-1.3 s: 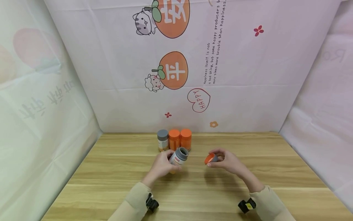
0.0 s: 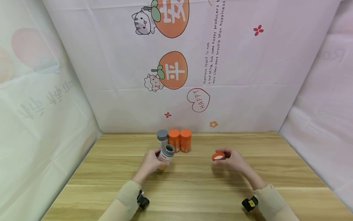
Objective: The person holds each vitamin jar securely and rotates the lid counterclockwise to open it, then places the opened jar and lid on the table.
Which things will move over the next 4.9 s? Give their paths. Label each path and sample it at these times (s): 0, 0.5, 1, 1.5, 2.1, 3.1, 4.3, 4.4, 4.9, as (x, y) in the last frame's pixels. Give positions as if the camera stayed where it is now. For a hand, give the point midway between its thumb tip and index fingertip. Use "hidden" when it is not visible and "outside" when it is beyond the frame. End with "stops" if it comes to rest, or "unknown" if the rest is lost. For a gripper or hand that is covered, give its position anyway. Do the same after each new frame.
gray vitamin jar with white label: (165, 157) (161, 155) (157, 153) (152, 151) (149, 148) (145, 144) (143, 141) stops
gray and orange jar lid: (218, 157) (222, 157) (225, 155) (229, 153) (231, 151) (233, 148) (234, 145) stops
left hand: (171, 159) (167, 156) (162, 155) (158, 152) (154, 148) (150, 144) (147, 142) stops
right hand: (219, 156) (222, 155) (225, 155) (228, 152) (231, 150) (234, 148) (235, 145) stops

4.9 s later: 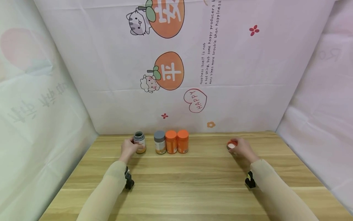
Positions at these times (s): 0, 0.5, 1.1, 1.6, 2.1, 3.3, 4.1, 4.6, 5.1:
left hand: (144, 143) (145, 144) (144, 144) (142, 145) (140, 149) (151, 156) (158, 153) (160, 149) (163, 147)
right hand: (234, 145) (235, 145) (237, 145) (240, 146) (243, 148) (241, 157) (228, 160) (220, 158) (217, 157)

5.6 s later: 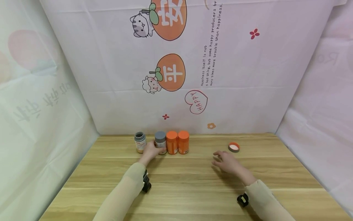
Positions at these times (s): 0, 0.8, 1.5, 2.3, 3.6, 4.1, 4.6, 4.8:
gray vitamin jar with white label and gray lid: (161, 143) (161, 144) (158, 146) (164, 149) (179, 154) (183, 156) (186, 157) (187, 159)
left hand: (165, 145) (166, 146) (164, 147) (169, 152) (182, 158) (186, 160) (189, 163) (190, 164)
right hand: (216, 158) (216, 158) (216, 158) (214, 159) (206, 158) (203, 157) (200, 153) (199, 152)

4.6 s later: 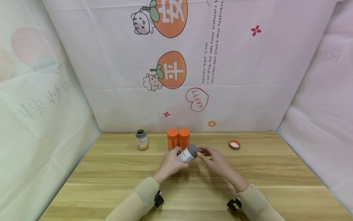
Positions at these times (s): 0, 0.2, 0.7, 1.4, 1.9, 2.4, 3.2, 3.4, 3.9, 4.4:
gray vitamin jar with white label and gray lid: (187, 155) (188, 156) (192, 160) (193, 161) stops
left hand: (189, 160) (191, 161) (193, 164) (194, 166) (196, 167) (195, 166) (196, 168) stops

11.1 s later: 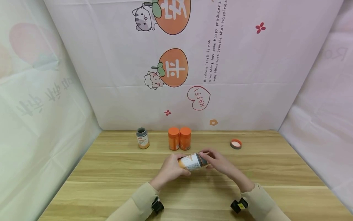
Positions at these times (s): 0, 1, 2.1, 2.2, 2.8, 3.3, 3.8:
right hand: (204, 153) (205, 157) (204, 154) (204, 155) (203, 156) (204, 158) (205, 161)

